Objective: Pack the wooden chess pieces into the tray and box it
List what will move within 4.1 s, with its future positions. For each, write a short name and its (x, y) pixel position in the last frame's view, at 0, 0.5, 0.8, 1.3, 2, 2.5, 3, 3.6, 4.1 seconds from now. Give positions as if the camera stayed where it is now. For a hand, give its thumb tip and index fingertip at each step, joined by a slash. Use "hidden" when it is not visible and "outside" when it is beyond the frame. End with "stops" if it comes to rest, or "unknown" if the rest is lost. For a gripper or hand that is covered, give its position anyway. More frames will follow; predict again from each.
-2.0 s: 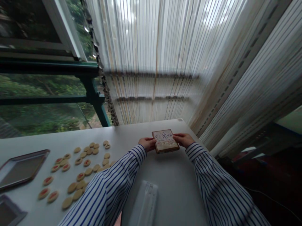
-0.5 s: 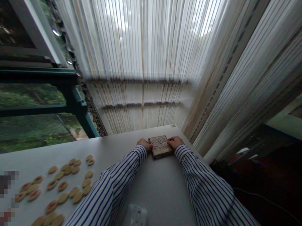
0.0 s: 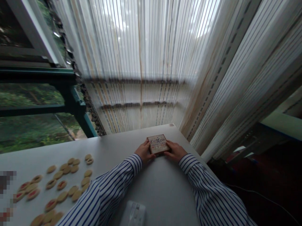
left hand: (155, 157)/(152, 141) (155, 156)/(151, 142) (156, 147)/(153, 137) unknown
right hand: (165, 153)/(165, 142) (165, 153)/(165, 142) (162, 144)/(162, 136) (159, 144)/(157, 136) (165, 152)/(166, 140) stops

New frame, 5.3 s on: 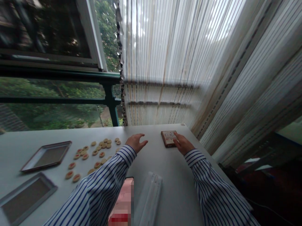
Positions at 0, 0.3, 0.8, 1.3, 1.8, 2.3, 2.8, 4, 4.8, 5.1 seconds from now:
left hand: (147, 140)/(144, 135) (138, 140)/(136, 135) (124, 146)/(123, 141) (108, 163)/(107, 156) (102, 177)/(102, 171) (86, 189)/(86, 181) (66, 199)/(64, 191) outside outside outside
right hand: (175, 140)/(173, 132) (168, 140)/(165, 133) (152, 145)/(149, 137) (133, 154)/(129, 146) (122, 164)/(118, 156) (121, 165)/(116, 159) (121, 164)/(117, 157) (86, 178)/(81, 175) (57, 187)/(57, 179) (53, 190)/(57, 183)

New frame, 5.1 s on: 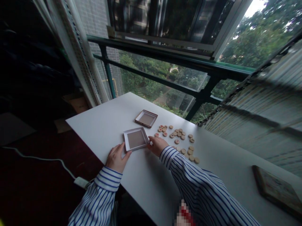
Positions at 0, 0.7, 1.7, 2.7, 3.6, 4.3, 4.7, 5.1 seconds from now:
white cardboard tray: (136, 139) (136, 140) (142, 136) (152, 137) (165, 140) (179, 143) (187, 147) (197, 151)
left hand: (130, 151)/(126, 142) (129, 150)/(126, 143) (132, 149)/(129, 139) (141, 149)/(137, 140) (153, 150)/(149, 140) (166, 151)/(162, 141) (173, 155)/(170, 143) (184, 163)/(181, 146)
right hand: (148, 145)/(148, 141) (148, 144)/(148, 144) (155, 144)/(153, 140) (167, 148)/(166, 144) (179, 154)/(178, 148) (195, 161)/(192, 150) (203, 168)/(200, 154) (211, 176)/(211, 159)

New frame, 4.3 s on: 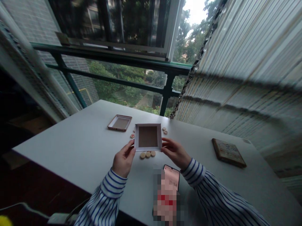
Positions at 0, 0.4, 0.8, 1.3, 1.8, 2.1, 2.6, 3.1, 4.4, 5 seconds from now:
white cardboard tray: (148, 137) (155, 139) (164, 140) (172, 139) (182, 139) (188, 141) (190, 144) (189, 148) (189, 151) (189, 151)
left hand: (136, 148)/(134, 140) (144, 149)/(141, 139) (154, 153)/(150, 139) (162, 152)/(158, 138) (172, 151)/(168, 138) (177, 151)/(174, 138) (177, 154)/(177, 142) (177, 156)/(177, 148) (177, 158)/(180, 153) (177, 158)/(180, 154)
right hand: (161, 149)/(160, 140) (169, 152)/(167, 141) (176, 157)/(175, 143) (185, 157)/(184, 144) (195, 156)/(195, 145) (201, 158)/(200, 147) (203, 161)/(202, 151) (201, 164)/(199, 154) (201, 167)/(198, 159) (202, 167)/(199, 159)

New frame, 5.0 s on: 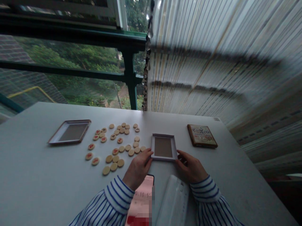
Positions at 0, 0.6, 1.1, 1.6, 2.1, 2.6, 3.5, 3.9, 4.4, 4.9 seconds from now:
left hand: (150, 159)/(154, 152) (150, 159)/(155, 152) (152, 160)/(155, 152) (144, 157)/(147, 149) (109, 149)/(110, 142) (113, 153)/(114, 146) (109, 152)/(115, 145) (110, 153)/(115, 146) (110, 153)/(115, 146) (108, 151)/(113, 144)
right hand: (178, 160)/(175, 151) (178, 159)/(176, 150) (179, 159)/(177, 150) (183, 153)/(182, 147) (169, 150)/(167, 146) (139, 150)/(138, 145) (117, 151)/(118, 148) stops

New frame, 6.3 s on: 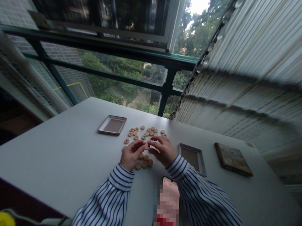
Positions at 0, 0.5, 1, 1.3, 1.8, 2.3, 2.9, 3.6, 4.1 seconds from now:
round wooden chess piece with red character: (147, 146) (153, 147) (162, 151) (168, 152) (175, 153) (183, 153) (183, 158) stops
left hand: (145, 146)/(144, 142) (151, 147)/(148, 142) (160, 152)/(157, 145) (166, 153)/(163, 146) (174, 154)/(170, 147) (181, 154)/(178, 148) (182, 158)/(179, 154) stops
right hand: (149, 149)/(148, 143) (155, 151)/(154, 144) (165, 154)/(163, 148) (170, 156)/(167, 149) (178, 158)/(175, 150) (185, 158)/(181, 152) (185, 161)/(182, 156) stops

